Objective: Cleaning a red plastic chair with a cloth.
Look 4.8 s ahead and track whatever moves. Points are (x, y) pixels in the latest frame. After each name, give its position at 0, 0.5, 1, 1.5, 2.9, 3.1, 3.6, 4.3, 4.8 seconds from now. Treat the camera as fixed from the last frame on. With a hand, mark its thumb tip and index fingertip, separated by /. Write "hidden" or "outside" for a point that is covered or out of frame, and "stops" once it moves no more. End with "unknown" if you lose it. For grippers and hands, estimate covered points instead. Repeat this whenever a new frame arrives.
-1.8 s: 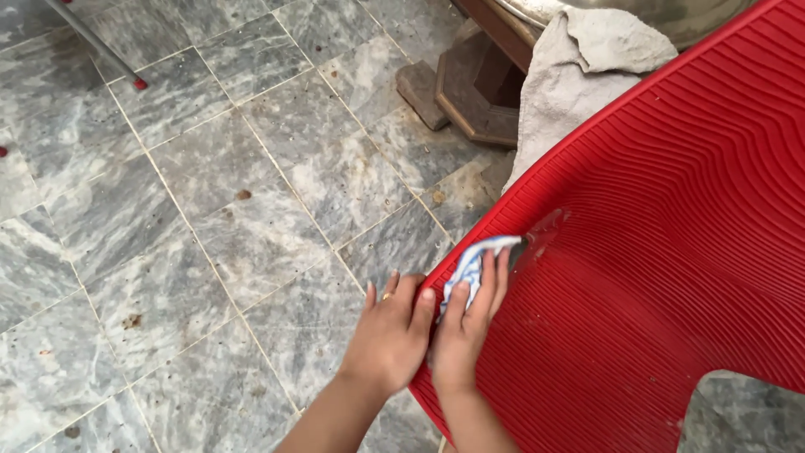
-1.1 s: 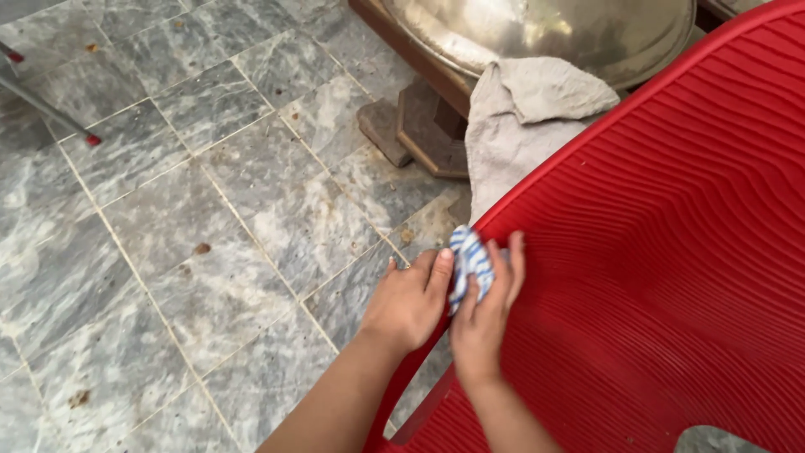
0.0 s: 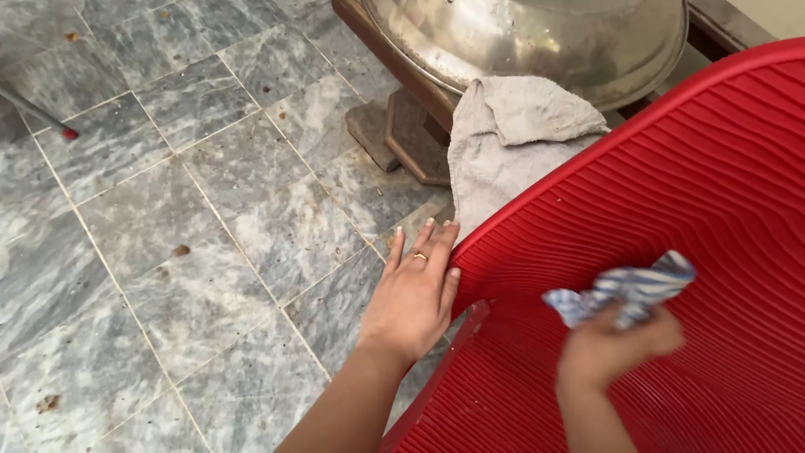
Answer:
blue and white striped cloth: (623, 291) (489, 292) (498, 290) (522, 297) (621, 362) (603, 359) (527, 353) (501, 351) (481, 338)
left hand: (456, 268)/(452, 224) (463, 278)/(458, 221) (465, 278)/(469, 221) (464, 278)/(467, 219) (442, 296)/(456, 237) (449, 302)/(477, 248) (458, 312)/(490, 258) (447, 318)/(486, 259) (446, 319)/(485, 258)
right hand: (617, 298)/(641, 304) (478, 306)/(494, 293) (482, 298)/(507, 279) (506, 294)/(514, 283) (628, 386)/(606, 362) (612, 378)/(593, 356) (503, 381)/(512, 361) (473, 329)/(487, 313) (452, 323)/(470, 311)

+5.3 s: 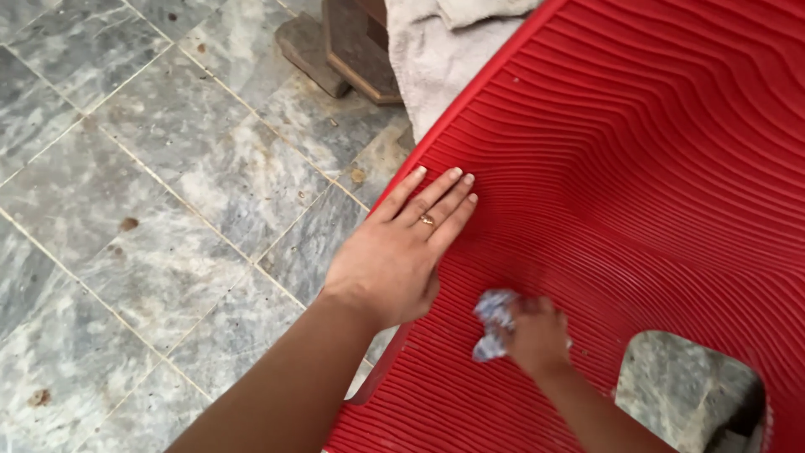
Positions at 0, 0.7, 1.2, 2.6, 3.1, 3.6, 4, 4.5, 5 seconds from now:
blue and white striped cloth: (501, 323) (457, 300) (525, 339) (434, 374) (524, 420) (439, 411) (423, 436) outside (426, 419)
left hand: (430, 273)/(470, 196) (439, 280)/(479, 198) (441, 280)/(479, 200) (388, 416)/(434, 357) (370, 418)/(403, 363) (363, 417)/(354, 397) (357, 418)/(352, 393) (356, 429)/(359, 393) (380, 442)/(392, 394)
right hand: (496, 327)/(513, 302) (411, 321)/(427, 292) (491, 356)/(505, 323) (414, 397)/(420, 359) (502, 444)/(519, 406) (403, 434)/(428, 397) outside/(409, 415) outside outside/(370, 418)

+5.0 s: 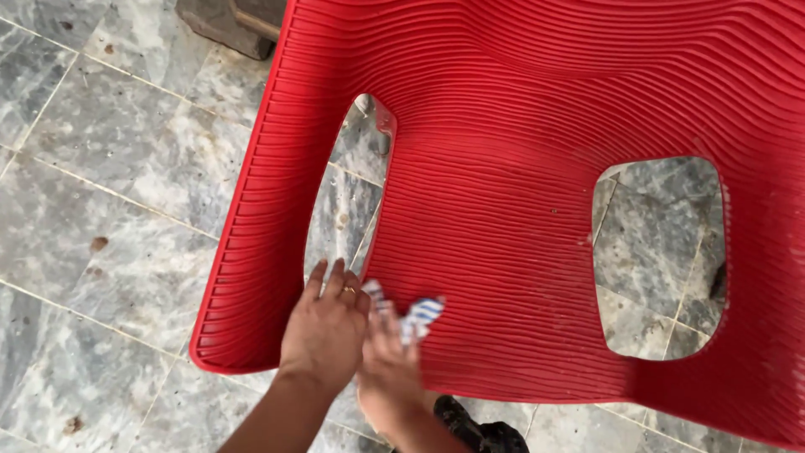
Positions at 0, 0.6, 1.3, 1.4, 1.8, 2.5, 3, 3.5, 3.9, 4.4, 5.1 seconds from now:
blue and white striped cloth: (402, 315) (557, 330) (502, 278) (500, 275) (597, 246) (487, 215) (578, 207) (508, 168) (496, 161) (586, 190) (561, 179)
left hand: (353, 324)/(356, 288) (399, 311)/(421, 272) (453, 262)/(453, 237) (458, 264)/(456, 237) (438, 257)/(440, 222) (444, 224)/(438, 195) (426, 240)/(430, 210) (446, 197)/(455, 153) (446, 184)/(461, 137) (441, 195)/(453, 153) (441, 199)/(453, 157)
right hand: (371, 369)/(353, 329) (535, 351)/(548, 314) (481, 300)/(485, 261) (477, 302)/(471, 272) (580, 262)/(592, 231) (457, 237)/(447, 209) (582, 234)/(572, 191) (507, 177)/(503, 169) (478, 193)/(477, 161) (576, 206)/(567, 196) (537, 206)/(529, 170)

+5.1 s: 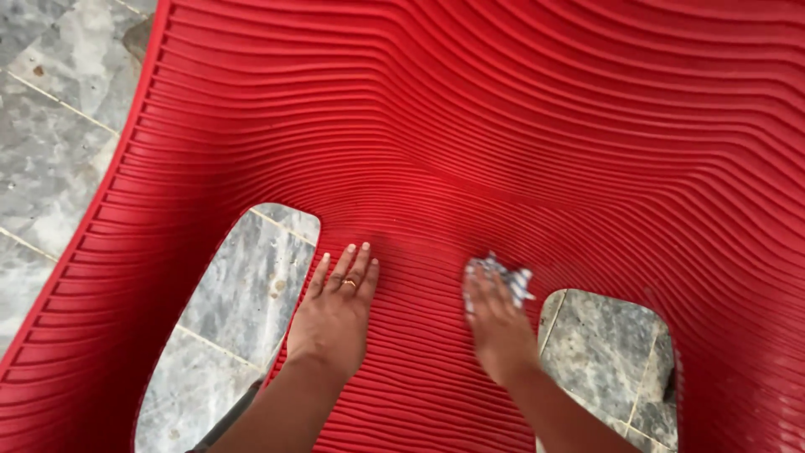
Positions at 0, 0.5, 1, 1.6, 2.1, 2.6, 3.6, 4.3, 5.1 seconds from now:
blue and white striped cloth: (501, 282) (499, 340) (399, 394) (366, 442) (402, 445) (335, 445) outside (622, 420) outside
red ribbed plastic armchair: (447, 226) (447, 226) (447, 226) (447, 226) (447, 226) (447, 226) (447, 226) (382, 214) (391, 242)
left hand: (352, 311)/(372, 258) (304, 361)/(329, 294) (274, 426)/(301, 353) (278, 432)/(279, 373) (282, 450)/(285, 388) (291, 449)/(294, 388) outside/(300, 416) outside outside
right hand: (474, 311)/(467, 268) (484, 368)/(484, 336) (370, 420)/(376, 382) outside/(348, 440) outside/(384, 440) outside/(317, 450) outside (633, 405)/(644, 366) outside

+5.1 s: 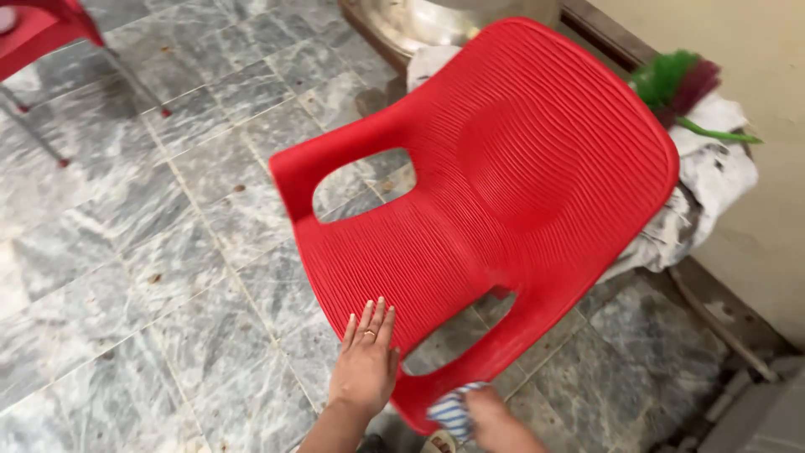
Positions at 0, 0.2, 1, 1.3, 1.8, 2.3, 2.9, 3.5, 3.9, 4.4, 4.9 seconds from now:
blue and white striped cloth: (455, 409) (399, 405) (433, 380) (464, 351) (434, 323) (463, 328) (446, 335) (472, 270) (457, 283) (460, 252) (465, 289)
red ribbed plastic armchair: (472, 220) (459, 222) stops
left hand: (394, 347)/(387, 305) (369, 367)/(357, 325) (348, 395)/(329, 362) (376, 381)/(356, 350) (391, 364)/(385, 335) (392, 357)/(381, 339) (393, 357)/(381, 344) stops
right hand: (460, 391)/(448, 397) (399, 392)/(388, 386) (440, 372)/(429, 366) (463, 343)/(453, 322) (427, 349)/(420, 323) (436, 312)/(450, 321) (430, 328)/(431, 320) (476, 276)/(470, 275) (459, 292)/(453, 290) (466, 260)/(455, 258) (465, 295)/(462, 298)

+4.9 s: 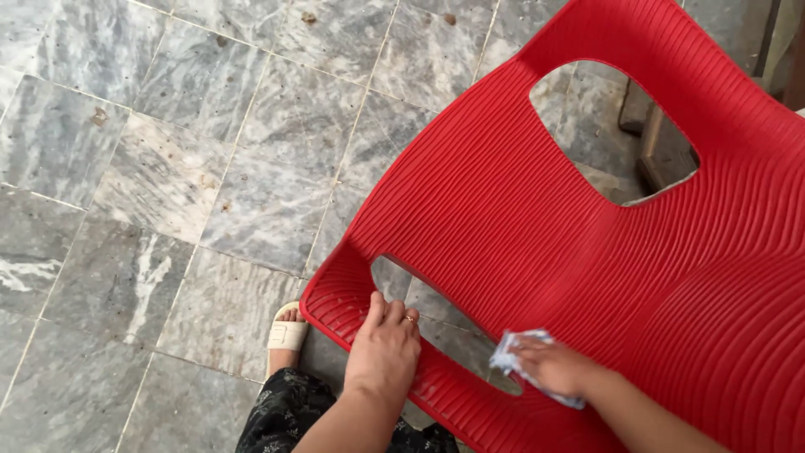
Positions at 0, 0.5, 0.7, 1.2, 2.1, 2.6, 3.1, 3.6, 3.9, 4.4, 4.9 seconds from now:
blue and white striped cloth: (526, 357) (530, 361) (521, 380) (464, 365) (417, 367) (449, 379) (394, 330) (440, 400) (358, 326) (324, 339) (343, 310)
left hand: (400, 352)/(406, 320) (398, 357)/(404, 324) (404, 356)/(410, 324) (408, 352)/(409, 330) (358, 291)/(337, 246) (348, 285)/(350, 271) (341, 286)/(345, 261) (332, 272)/(328, 246) (309, 256)/(307, 236) (280, 254)/(284, 234) (265, 252)/(264, 229)
right hand: (521, 365)/(511, 357) (516, 369)/(513, 356) (505, 378)/(503, 371) (452, 373)/(454, 345) (419, 348)/(426, 340) (456, 335)/(454, 349) (374, 329)/(391, 313) (440, 359)/(445, 343) (350, 287)/(355, 278) (311, 329)/(309, 281) (324, 270)/(312, 259)

